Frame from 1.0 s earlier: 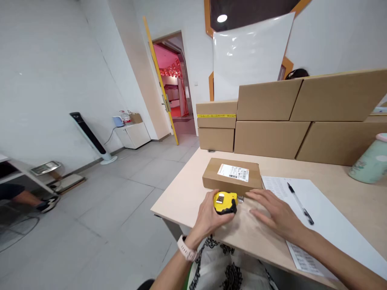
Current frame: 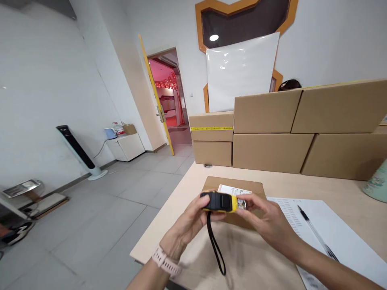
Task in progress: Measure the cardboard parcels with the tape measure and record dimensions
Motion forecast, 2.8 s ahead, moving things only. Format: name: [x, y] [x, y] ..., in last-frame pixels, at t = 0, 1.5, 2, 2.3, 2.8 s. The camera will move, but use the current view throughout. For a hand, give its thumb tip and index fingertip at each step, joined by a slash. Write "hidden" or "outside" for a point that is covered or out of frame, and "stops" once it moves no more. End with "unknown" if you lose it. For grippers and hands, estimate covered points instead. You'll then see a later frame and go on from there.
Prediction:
yellow and black tape measure: [219, 202] [190, 182] stops
left hand: [210, 197]/[218, 194] [184, 172]/[186, 180] stops
right hand: [238, 210]/[235, 201] [266, 201]/[261, 195] stops

